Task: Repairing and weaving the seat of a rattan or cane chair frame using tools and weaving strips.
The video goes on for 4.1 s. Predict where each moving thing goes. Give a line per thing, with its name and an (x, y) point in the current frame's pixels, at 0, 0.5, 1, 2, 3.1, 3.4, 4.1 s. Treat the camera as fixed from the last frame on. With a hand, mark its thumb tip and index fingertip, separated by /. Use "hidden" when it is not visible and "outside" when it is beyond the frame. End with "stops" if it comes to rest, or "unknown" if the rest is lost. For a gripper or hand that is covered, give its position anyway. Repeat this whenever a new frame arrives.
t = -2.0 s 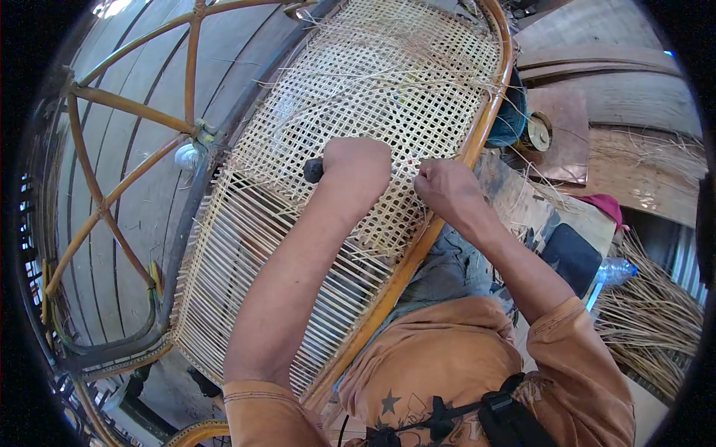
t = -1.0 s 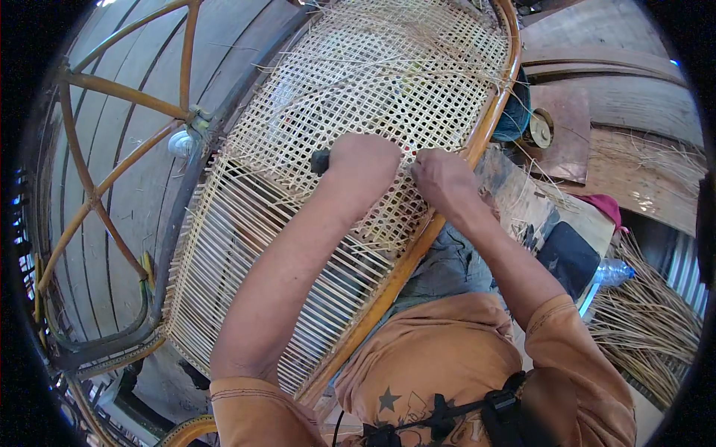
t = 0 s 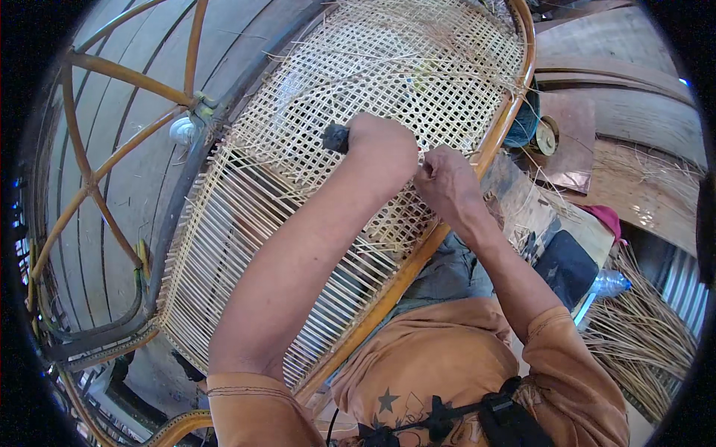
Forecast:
knife with black wrapped handle: (338, 139) (322, 155) (325, 152) (231, 214) (295, 169) (324, 141) (238, 164)
thin pale cane weaving strip: (422, 167) (409, 165) (406, 175) (353, 169) (398, 169) (410, 166) (349, 163)
left hand: (390, 158)/(386, 158) (384, 165)/(378, 162) (380, 155)/(375, 156) (304, 170)/(285, 180) (360, 163)/(352, 165) (376, 158)/(372, 159) (335, 164)/(313, 163)
right hand: (422, 171)/(429, 174) (423, 171)/(420, 170) (420, 175)/(420, 167) (424, 163)/(425, 161) (414, 171)/(419, 173) (413, 173)/(421, 174) (367, 164)/(380, 163)

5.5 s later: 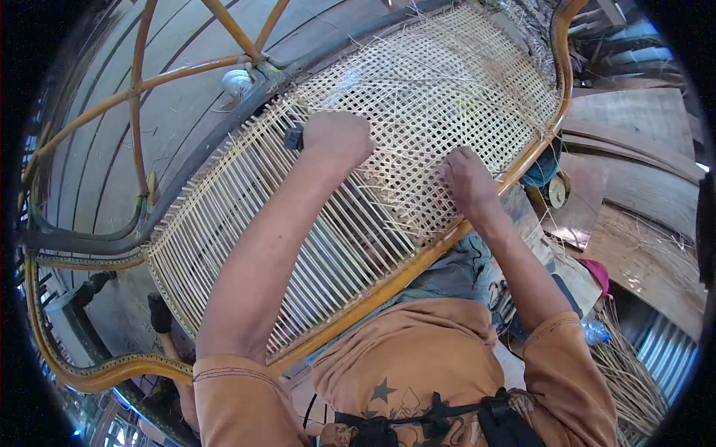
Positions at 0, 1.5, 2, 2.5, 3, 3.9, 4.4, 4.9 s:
knife with black wrapped handle: (295, 139) (361, 119) (352, 127) (346, 128) (356, 125) (343, 121) (294, 125) (231, 151)
thin pale cane weaving strip: (401, 160) (424, 163) (418, 167) (415, 166) (422, 164) (409, 161) (394, 154) (357, 152)
left hand: (362, 144)/(348, 142) (397, 151)/(394, 150) (394, 158)/(390, 156) (387, 157)/(385, 157) (391, 154)/(389, 153) (392, 159)/(387, 155) (357, 146)/(347, 141) (320, 134)/(297, 134)
right hand: (446, 169)/(445, 170) (420, 170)/(429, 177) (414, 173)/(423, 176) (419, 170)/(422, 173) (416, 172)/(420, 176) (414, 171)/(421, 169) (421, 164)/(425, 160) (416, 162)/(419, 159)

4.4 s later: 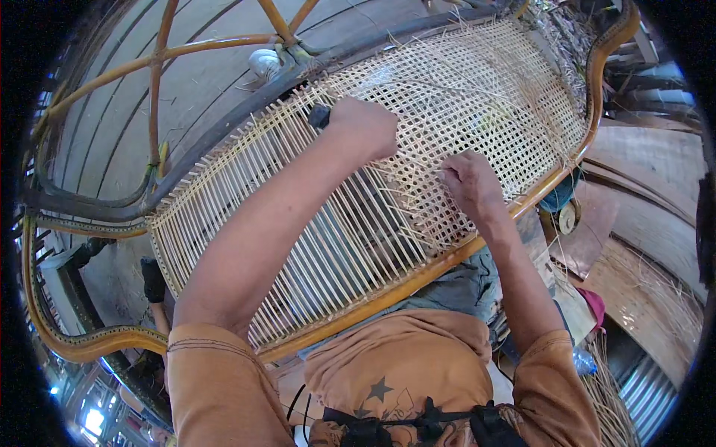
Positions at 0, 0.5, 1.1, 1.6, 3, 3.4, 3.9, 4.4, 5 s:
knife with black wrapped handle: (321, 116) (252, 133) (319, 142) (329, 136) (350, 128) (332, 132) (379, 119) (358, 124) (354, 128)
thin pale cane weaving strip: (418, 160) (381, 152) (416, 165) (419, 165) (379, 151) (413, 164) (436, 174) (425, 175) (423, 171)
left hand: (383, 147)/(372, 140) (346, 129)/(322, 125) (387, 161)/(371, 149) (385, 153)/(381, 152) (356, 134)/(341, 134) (393, 153)/(383, 151) (414, 154)/(410, 154) (403, 159)/(398, 157) (396, 159)/(396, 159)
right hand: (443, 174)/(447, 171) (439, 171)/(442, 168) (438, 175)/(444, 173) (435, 166)/(439, 165) (395, 157)/(395, 155) (426, 170)/(430, 174) (432, 185)/(439, 186) (428, 179)/(433, 183) (428, 176)/(432, 179)

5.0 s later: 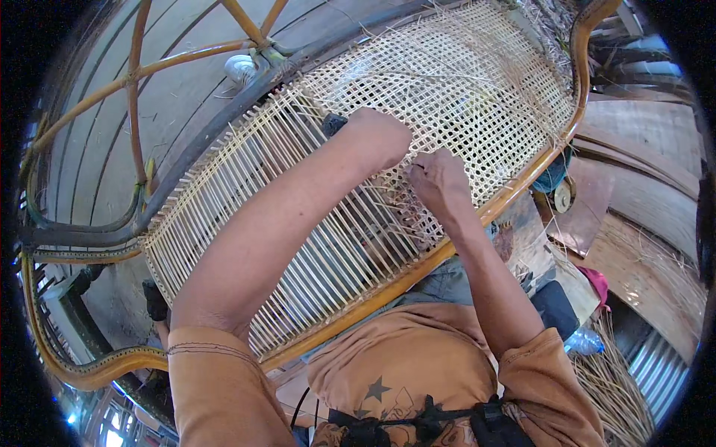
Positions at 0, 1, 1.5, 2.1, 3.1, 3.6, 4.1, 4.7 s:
knife with black wrapped handle: (335, 125) (352, 116) (342, 125) (303, 105) (324, 117) (290, 121) (266, 148) (369, 137)
thin pale cane weaving strip: (409, 163) (418, 157) (414, 157) (394, 145) (404, 152) (383, 153) (377, 155) (392, 153)
left hand: (380, 153)/(381, 153) (391, 149)/(395, 147) (389, 156)/(394, 152) (368, 137)/(365, 129) (376, 150)/(379, 147) (344, 137)/(341, 132) (343, 137)/(321, 143) (361, 153)/(351, 149)
right hand: (415, 168)/(420, 170) (418, 163)/(424, 167) (414, 161)/(421, 160) (400, 153)/(400, 155) (407, 157)/(412, 159) (408, 159)/(414, 156) (419, 160)/(417, 156) (419, 167)/(419, 163)

